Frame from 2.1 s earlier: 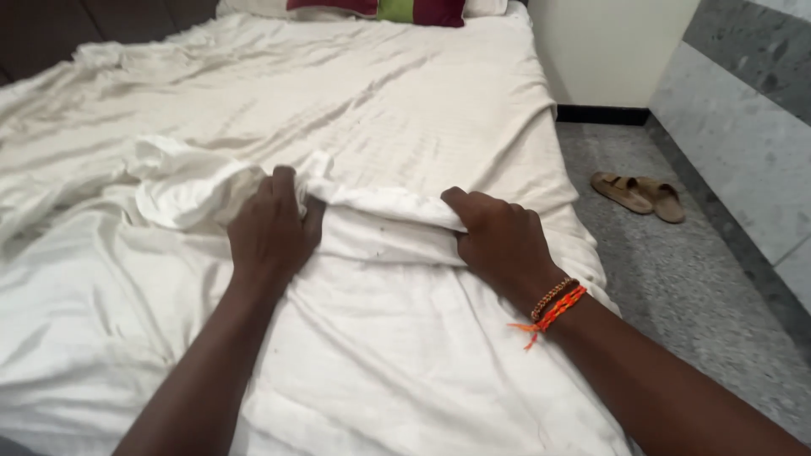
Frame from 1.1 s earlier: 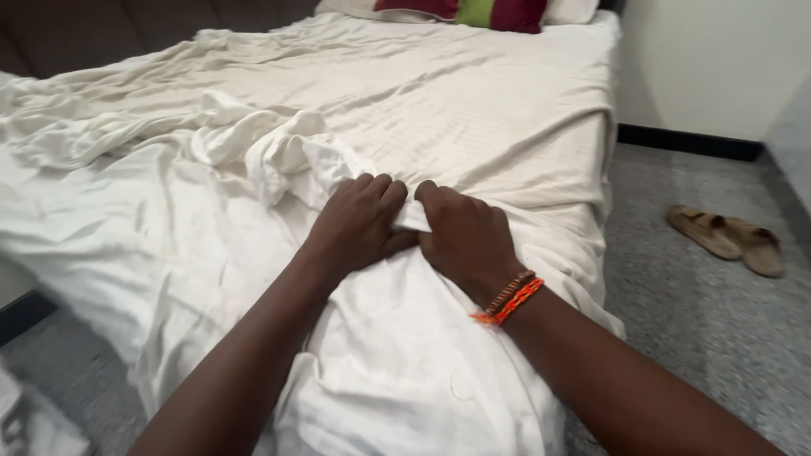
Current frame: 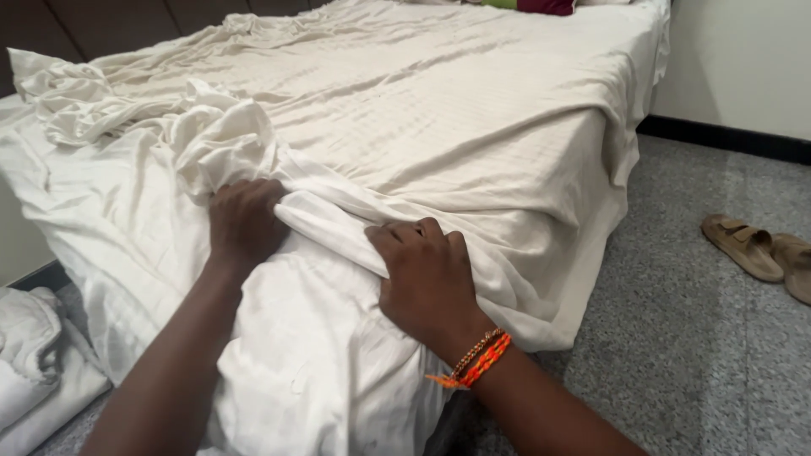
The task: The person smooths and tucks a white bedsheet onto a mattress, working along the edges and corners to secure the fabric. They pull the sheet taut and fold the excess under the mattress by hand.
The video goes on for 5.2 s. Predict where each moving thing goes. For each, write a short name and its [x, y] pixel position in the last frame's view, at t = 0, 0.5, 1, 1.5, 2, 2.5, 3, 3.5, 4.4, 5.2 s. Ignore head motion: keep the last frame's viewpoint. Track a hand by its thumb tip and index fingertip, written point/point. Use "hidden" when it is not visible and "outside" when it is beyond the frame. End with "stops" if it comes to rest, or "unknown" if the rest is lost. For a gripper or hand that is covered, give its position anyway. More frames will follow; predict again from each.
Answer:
white bedsheet: [342, 177] [362, 175] [391, 181] [377, 170] [447, 160] [478, 156] [482, 165] [494, 165] [496, 162] [499, 180]
left hand: [280, 205]/[279, 204] [304, 200]/[298, 195] [300, 197]/[289, 190] [265, 206]/[267, 196] [417, 253]/[410, 211] [388, 241]/[385, 235] [386, 240]/[376, 242] [387, 234]/[379, 235] [385, 220]/[373, 222] [368, 200]/[356, 196]
right hand: [391, 282]/[371, 234] [409, 285]/[387, 235] [420, 278]/[399, 227] [415, 267]/[394, 239] [429, 253]/[417, 230] [460, 252]/[446, 234] [496, 265]/[485, 240] [524, 261]/[502, 236] [519, 268]/[494, 243] [543, 310]/[568, 271]

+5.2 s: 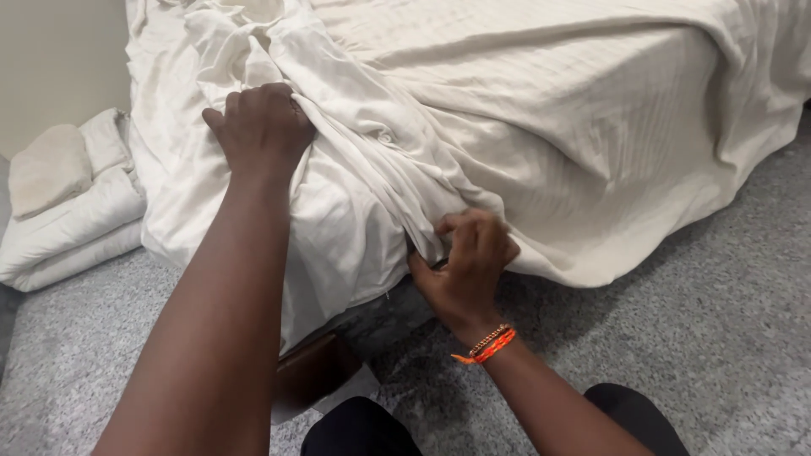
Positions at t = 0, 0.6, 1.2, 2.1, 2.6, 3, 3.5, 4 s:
white bedsheet: [418, 108] [433, 103] [432, 93] [430, 84] [430, 81] [431, 79] [419, 80] [405, 74]
right hand: [415, 254]/[443, 219] [420, 245]/[420, 240] [407, 208]/[447, 214] [408, 238]/[429, 220] [429, 227]/[431, 221] [417, 237]/[415, 218] [442, 163]/[485, 126] outside

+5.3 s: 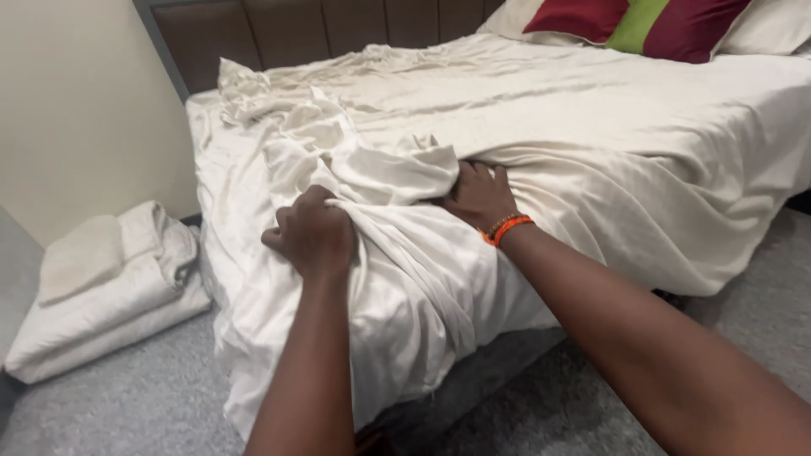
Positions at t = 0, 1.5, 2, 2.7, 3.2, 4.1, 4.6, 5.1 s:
white bedsheet: [431, 177] [437, 163] [431, 148] [438, 157] [425, 148] [413, 160] [408, 154] [418, 153]
left hand: [327, 208]/[336, 203] [401, 182]/[386, 175] [408, 183]/[370, 195] [371, 179]/[352, 186] [342, 178]/[325, 183] [351, 164]/[345, 168] [349, 155]/[345, 153] [346, 154]/[341, 152]
right hand: [429, 201]/[451, 175] [485, 147]/[496, 156] [447, 165]/[458, 166] [483, 127]/[487, 134] [453, 145]/[457, 155] [429, 162]/[448, 175] [430, 154]/[444, 169] [452, 156]/[460, 156]

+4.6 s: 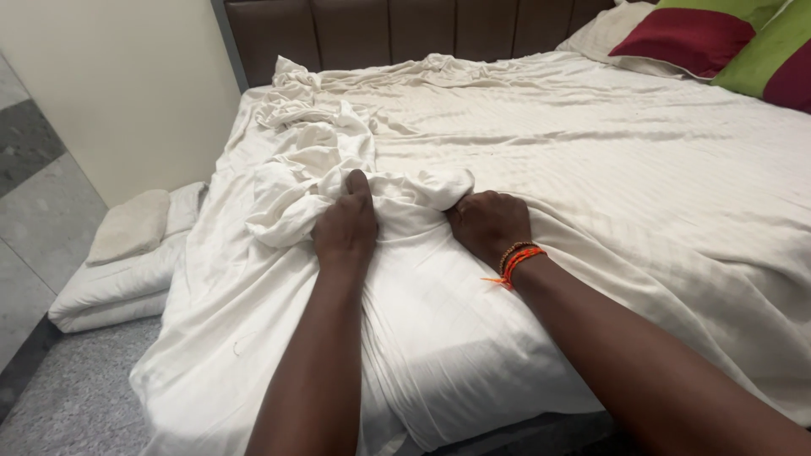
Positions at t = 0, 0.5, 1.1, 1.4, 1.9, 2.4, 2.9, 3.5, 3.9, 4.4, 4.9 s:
white bedsheet: [424, 203] [433, 206] [417, 197] [424, 196] [425, 190] [427, 197] [455, 191] [457, 183] [446, 179] stops
left hand: [357, 196]/[355, 192] [355, 192]/[351, 189] [359, 184]/[357, 177] [362, 179]/[360, 173] [371, 181]/[356, 178] [425, 245]/[374, 244] [429, 218]/[409, 219] [433, 198]/[420, 205] [425, 197]/[421, 204] [435, 182]/[413, 183] [431, 177]/[411, 181]
right hand: [449, 207]/[465, 224] [469, 221]/[479, 222] [454, 199]/[455, 195] [455, 197]/[456, 191] [458, 203]/[457, 201] [452, 189]/[455, 184] [470, 229]/[479, 223] [473, 204]/[474, 200] [468, 196]/[468, 197] [461, 188]/[465, 190] [459, 185]/[461, 189]

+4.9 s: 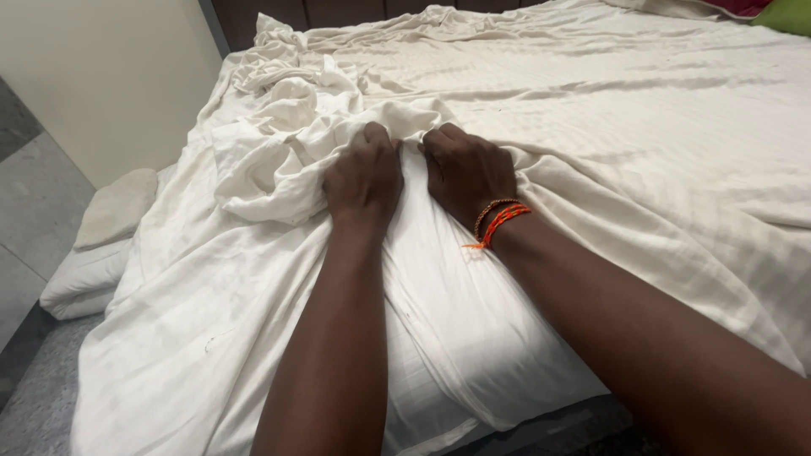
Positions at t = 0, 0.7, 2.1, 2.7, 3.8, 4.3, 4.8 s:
white bedsheet: [412, 146] [411, 147] [491, 151] [502, 136] [483, 149] [491, 167] [477, 139]
left hand: [399, 141]/[377, 147] [398, 138]/[378, 145] [529, 213]/[469, 124] [488, 147]/[457, 118] [443, 200]/[416, 208] [464, 209]/[448, 199] [457, 184]/[446, 185]
right hand: [429, 150]/[431, 154] [424, 143]/[430, 150] [528, 133]/[536, 129] [532, 123]/[535, 130] [455, 172]/[460, 179] [525, 195]/[529, 183] [490, 179]/[499, 180]

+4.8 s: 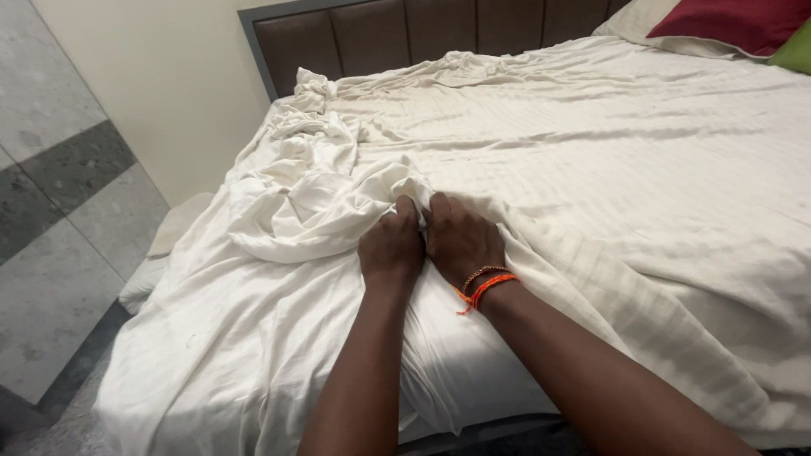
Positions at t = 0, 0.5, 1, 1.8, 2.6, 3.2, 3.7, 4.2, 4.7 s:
white bedsheet: [424, 184] [421, 184] [420, 186] [421, 193] [419, 191] [425, 196] [433, 200] [444, 189] [447, 197]
left hand: [412, 216]/[404, 217] [411, 211]/[406, 214] [412, 194]/[403, 199] [404, 201]/[396, 188] [401, 196]/[395, 187] [409, 190]/[397, 181] [414, 177]/[391, 174] [444, 196]/[440, 180] [437, 195]/[436, 184]
right hand: [429, 215]/[438, 215] [427, 200]/[436, 203] [426, 197]/[435, 194] [430, 192]/[439, 193] [428, 190]/[436, 188] [425, 182]/[438, 174] [452, 200]/[458, 195] [460, 162]/[472, 170] [455, 223]/[464, 222]

